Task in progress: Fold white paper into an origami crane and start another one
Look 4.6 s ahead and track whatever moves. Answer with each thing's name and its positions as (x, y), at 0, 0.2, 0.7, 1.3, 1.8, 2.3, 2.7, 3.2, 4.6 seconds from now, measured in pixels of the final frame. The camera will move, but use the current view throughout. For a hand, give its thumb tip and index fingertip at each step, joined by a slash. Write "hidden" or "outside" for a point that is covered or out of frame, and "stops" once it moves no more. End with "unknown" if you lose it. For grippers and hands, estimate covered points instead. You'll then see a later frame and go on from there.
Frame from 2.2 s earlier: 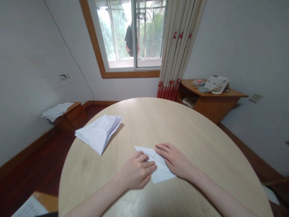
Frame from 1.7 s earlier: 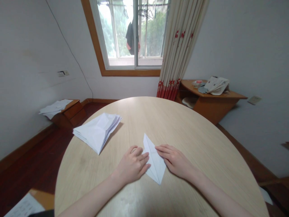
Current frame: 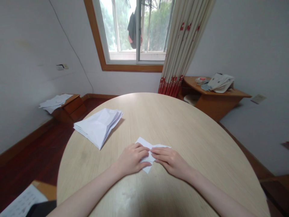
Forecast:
white origami paper being folded: (149, 153) (149, 154) (149, 156) (150, 156) (150, 157) (150, 157) (150, 157) (151, 157) (149, 159)
left hand: (152, 164)/(147, 158) (151, 161)/(148, 158) (150, 156)/(149, 159) (149, 155)/(147, 158) (150, 157)/(146, 158) (147, 158)/(145, 156) (145, 160)/(143, 156) (141, 158)/(143, 154) (146, 155)/(149, 156)
right hand: (157, 159)/(149, 157) (157, 158)/(149, 157) (156, 156)/(155, 160) (155, 154)/(156, 158) (155, 155)/(157, 156) (156, 156)/(158, 155) (159, 157)/(161, 156) (164, 156)/(164, 155) (163, 162)/(150, 153)

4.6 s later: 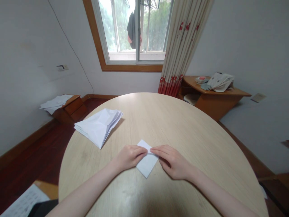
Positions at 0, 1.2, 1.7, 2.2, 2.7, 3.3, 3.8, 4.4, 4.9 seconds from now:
white origami paper being folded: (148, 158) (151, 155) (148, 153) (147, 154) (151, 155) (153, 155) stops
left hand: (145, 154)/(148, 154) (148, 153)/(150, 154) (145, 150)/(145, 151) (139, 145)/(140, 136) (144, 152)/(149, 148) (153, 174)/(151, 152) (152, 171)/(152, 151) (152, 166)/(151, 156) (145, 160)/(151, 152)
right hand: (162, 161)/(149, 152) (163, 152)/(158, 150) (160, 154)/(152, 150) (156, 157)/(150, 152) (160, 153)/(150, 147) (161, 151)/(151, 145) (159, 152)/(150, 146) (160, 180)/(151, 147) (162, 167)/(151, 146)

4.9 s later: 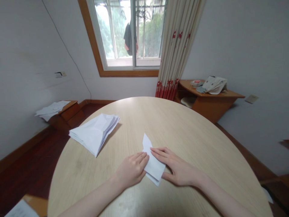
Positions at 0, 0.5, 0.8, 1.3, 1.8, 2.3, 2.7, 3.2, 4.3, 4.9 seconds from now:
white origami paper being folded: (154, 162) (153, 161) (151, 160) (151, 159) (151, 159) (151, 158) (150, 157) (151, 157) (151, 144) (155, 144)
left hand: (143, 167)/(149, 158) (143, 159)/(150, 157) (144, 153)/(148, 153) (145, 153)/(146, 149) (144, 153)/(146, 149) (140, 154)/(146, 150) (139, 154)/(146, 149) (144, 158)/(148, 152) (148, 159)/(150, 159) (147, 159)/(145, 154)
right hand: (161, 174)/(149, 152) (162, 158)/(149, 153) (157, 152)/(151, 151) (154, 153)/(152, 148) (153, 152)/(152, 147) (161, 154)/(153, 148) (160, 154)/(152, 148) (158, 150)/(154, 149) (161, 164)/(149, 154) (157, 158)/(156, 160)

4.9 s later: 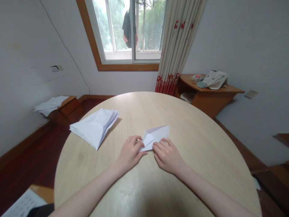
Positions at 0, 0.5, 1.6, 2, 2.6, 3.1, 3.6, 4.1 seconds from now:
left hand: (146, 152)/(144, 148) (144, 148)/(142, 150) (141, 150)/(144, 150) (140, 151)/(149, 154) (140, 153)/(150, 154) (141, 155)/(149, 155) (145, 156)/(151, 156) (144, 160)/(151, 158)
right hand: (155, 150)/(155, 152) (155, 151)/(155, 152) (158, 148)/(153, 148) (158, 148)/(153, 148) (158, 148)/(153, 148) (159, 146)/(152, 133) (163, 144)/(158, 128) (163, 143)/(158, 128)

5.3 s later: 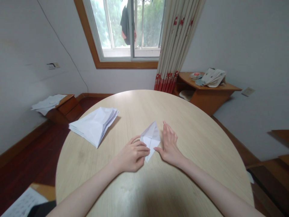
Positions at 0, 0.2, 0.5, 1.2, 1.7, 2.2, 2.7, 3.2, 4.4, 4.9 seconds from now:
white origami paper being folded: (150, 139) (151, 140) (151, 142) (150, 156) (149, 167) (151, 170) (152, 172) (154, 174) (146, 158) (147, 159)
left hand: (144, 157)/(152, 157) (144, 158)/(152, 158) (145, 160)/(152, 161) (142, 150)/(144, 139) (150, 153)/(147, 147) (148, 150)/(146, 151) (144, 142)/(142, 146) (147, 144)/(147, 147) (133, 136)/(132, 142) (137, 147)/(138, 142)
right hand: (154, 144)/(164, 124) (156, 140)/(167, 121) (158, 139)/(159, 140) (153, 146)/(160, 151) (150, 153)/(159, 158) (149, 157)/(159, 160) (150, 161)/(157, 163) (148, 151)/(152, 157) (150, 149)/(149, 150) (151, 149)/(155, 146)

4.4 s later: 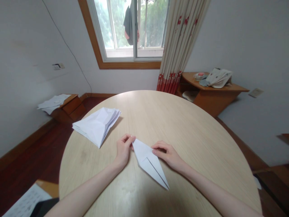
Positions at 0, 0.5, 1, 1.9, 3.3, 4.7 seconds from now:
white origami paper being folded: (147, 160) (149, 160) (152, 156) (147, 153) (148, 154) (146, 153)
left hand: (135, 137)/(134, 142) (139, 149)/(140, 143) (152, 166)/(149, 168) (147, 156)/(144, 158) (145, 153)/(141, 154) (143, 153)/(138, 156)
right hand: (151, 151)/(151, 152) (153, 151)/(157, 148) (155, 145)/(157, 145) (151, 158)/(153, 160) (155, 149)/(153, 152) (149, 159)/(147, 143)

